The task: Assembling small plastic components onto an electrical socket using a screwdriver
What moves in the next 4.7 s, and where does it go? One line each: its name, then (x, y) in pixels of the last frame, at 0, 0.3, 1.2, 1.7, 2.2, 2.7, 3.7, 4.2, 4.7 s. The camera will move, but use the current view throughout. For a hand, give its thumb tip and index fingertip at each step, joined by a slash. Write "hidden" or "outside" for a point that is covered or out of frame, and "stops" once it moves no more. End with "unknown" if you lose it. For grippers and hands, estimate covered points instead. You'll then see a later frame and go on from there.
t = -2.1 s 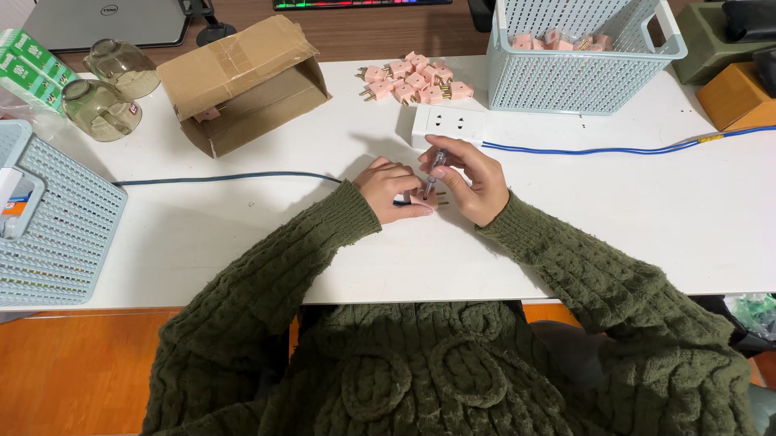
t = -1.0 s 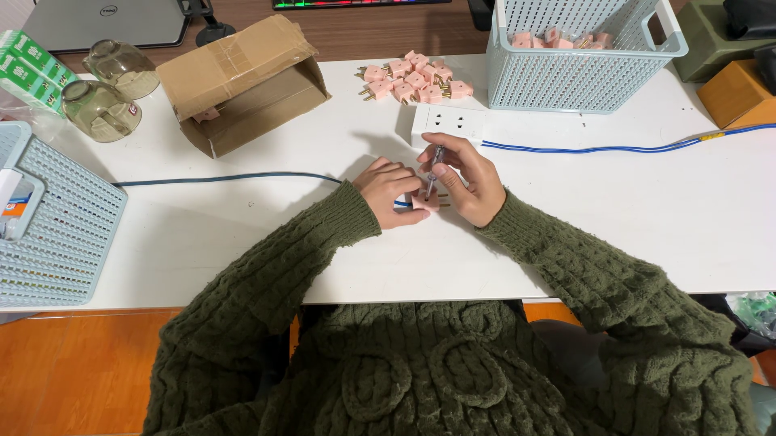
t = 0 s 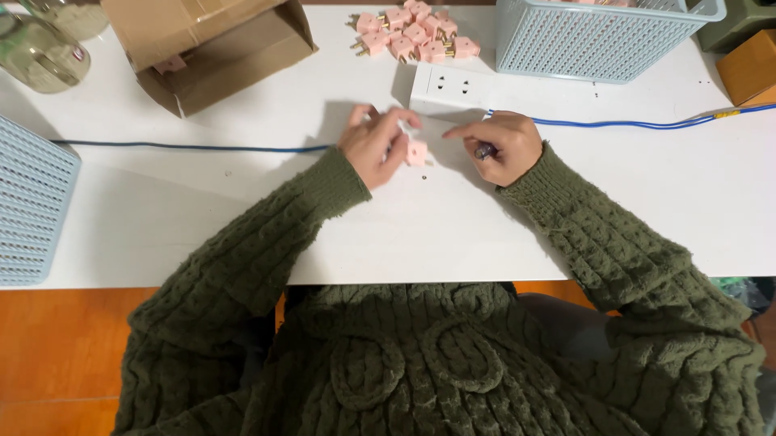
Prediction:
clear-handled screwdriver: (485, 149) (470, 183) (463, 155) (458, 171) (455, 174) (452, 183) (457, 187) (479, 160) (478, 145)
pink plug base with brass prongs: (417, 155) (394, 117) (393, 118) (418, 156) (417, 158) (415, 173) (418, 185) stops
pink plug cover: (416, 151) (390, 114) (389, 116) (416, 153) (415, 155) (413, 169) (418, 180) (448, 149) (448, 151)
dark blue cable: (230, 148) (222, 149) (225, 153) (244, 163) (243, 164) (241, 163) (243, 166) stops
left hand: (400, 135)/(416, 128) (367, 100)/(382, 88) (376, 107)/(384, 89) (401, 143)/(414, 128) (400, 142)/(411, 129) (416, 180)/(416, 151) (413, 198)/(419, 154) (417, 197)/(425, 149) (427, 193)/(423, 173)
right hand: (483, 143)/(450, 139) (471, 174)/(431, 177) (436, 139)/(427, 120) (413, 170)/(420, 126) (412, 171)/(416, 141) (417, 184)/(420, 158) (423, 197)/(423, 173) (450, 160)/(456, 145) (457, 143)/(457, 134)

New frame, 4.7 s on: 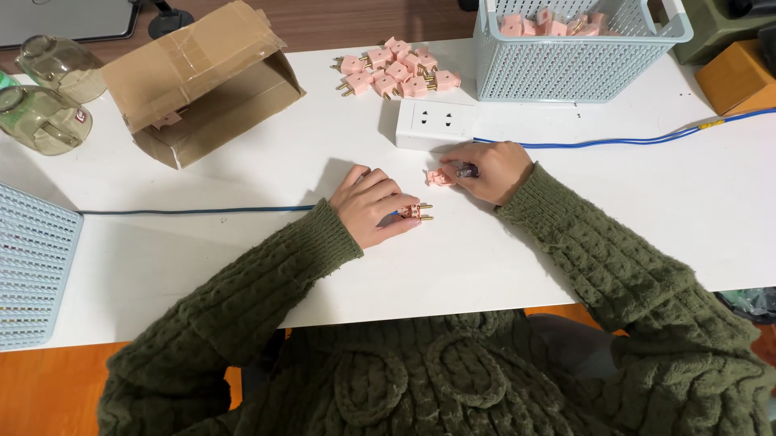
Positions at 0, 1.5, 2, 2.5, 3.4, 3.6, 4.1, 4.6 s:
clear-handled screwdriver: (467, 171) (464, 148) (436, 207) (437, 212) (436, 209) stops
left hand: (420, 222)/(415, 203) (377, 193)/(373, 161) (402, 222)/(398, 213) (401, 221)/(394, 217) stops
right hand: (446, 170)/(446, 161) (461, 154)/(448, 134) (415, 223)/(415, 200) (413, 226)/(413, 201) (414, 225)/(415, 201) (415, 226)/(414, 202) (415, 226)/(415, 200) (419, 227)/(420, 196)

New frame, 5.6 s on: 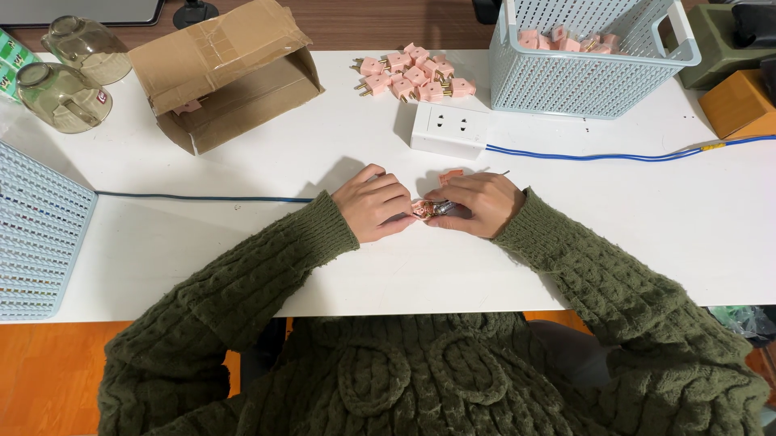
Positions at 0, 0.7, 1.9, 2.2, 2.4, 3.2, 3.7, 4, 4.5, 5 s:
clear-handled screwdriver: (446, 208) (472, 157) (446, 181) (439, 190) stops
left hand: (416, 216)/(404, 212) (426, 221)/(426, 196) (417, 216)/(413, 216) stops
right hand: (428, 226)/(430, 198) (458, 170)/(458, 145) (445, 183)/(440, 152) (442, 192)/(436, 163) (433, 197)/(431, 170) (440, 188)/(434, 159) (435, 196)/(434, 164) (436, 193)/(430, 163) (435, 193)/(432, 168) (441, 189)/(430, 160)

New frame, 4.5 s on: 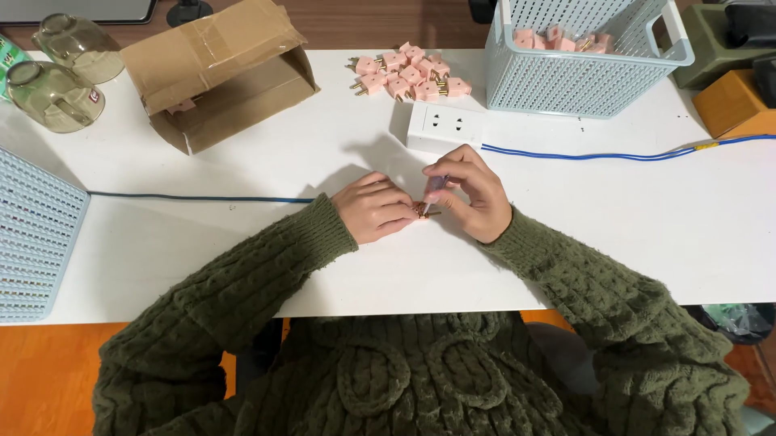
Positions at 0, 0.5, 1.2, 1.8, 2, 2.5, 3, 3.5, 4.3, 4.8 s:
clear-handled screwdriver: (434, 189) (439, 187) (438, 188) (439, 186) (437, 187) (439, 184) (446, 171) (441, 173) stops
right hand: (432, 193)/(429, 167) (438, 188)/(427, 159) (439, 191)/(434, 160) (442, 189)/(435, 157) (435, 194)/(434, 160) (437, 194)/(434, 152) (443, 177)/(447, 142) (431, 183)/(442, 146) (438, 177)/(434, 144) (434, 177)/(434, 149)

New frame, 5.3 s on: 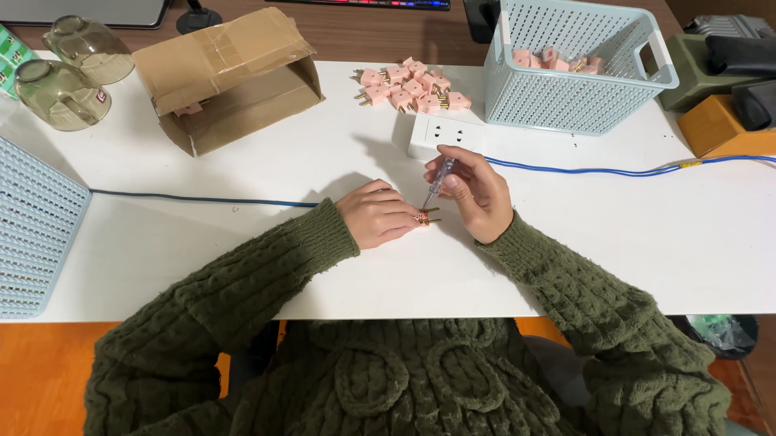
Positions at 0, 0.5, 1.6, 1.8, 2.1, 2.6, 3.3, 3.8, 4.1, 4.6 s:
clear-handled screwdriver: (439, 179) (439, 183) (448, 173) (463, 179) (440, 203) (440, 203) (444, 203) stops
right hand: (446, 180)/(441, 151) (434, 187)/(436, 159) (448, 177)/(458, 143) (434, 181)/(445, 162) (420, 214)/(427, 201) (422, 212)/(424, 205) (425, 209)/(421, 202) (423, 216)/(425, 206) (424, 220)/(427, 212) (425, 224)/(424, 211)

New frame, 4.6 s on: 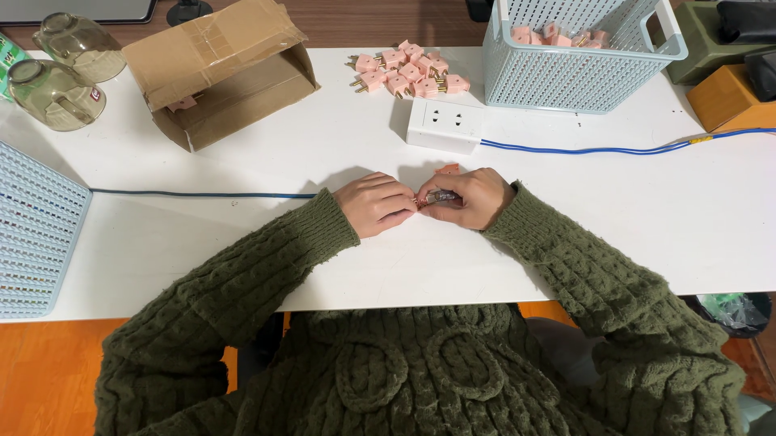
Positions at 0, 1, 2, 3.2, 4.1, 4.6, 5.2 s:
dark blue cable: (250, 195) (251, 195) (251, 195) (251, 194) (240, 192) (232, 187) (224, 184)
left hand: (412, 211)/(409, 209) (412, 209)/(410, 208) (412, 210)/(410, 207) (409, 202)/(409, 198) (375, 165)/(385, 150) (361, 162)/(371, 139) (385, 197)/(387, 173)
right hand: (426, 212)/(424, 199) (422, 194)/(424, 188) (424, 203)/(427, 193) (424, 216)/(423, 191) (422, 211)/(421, 186) stops

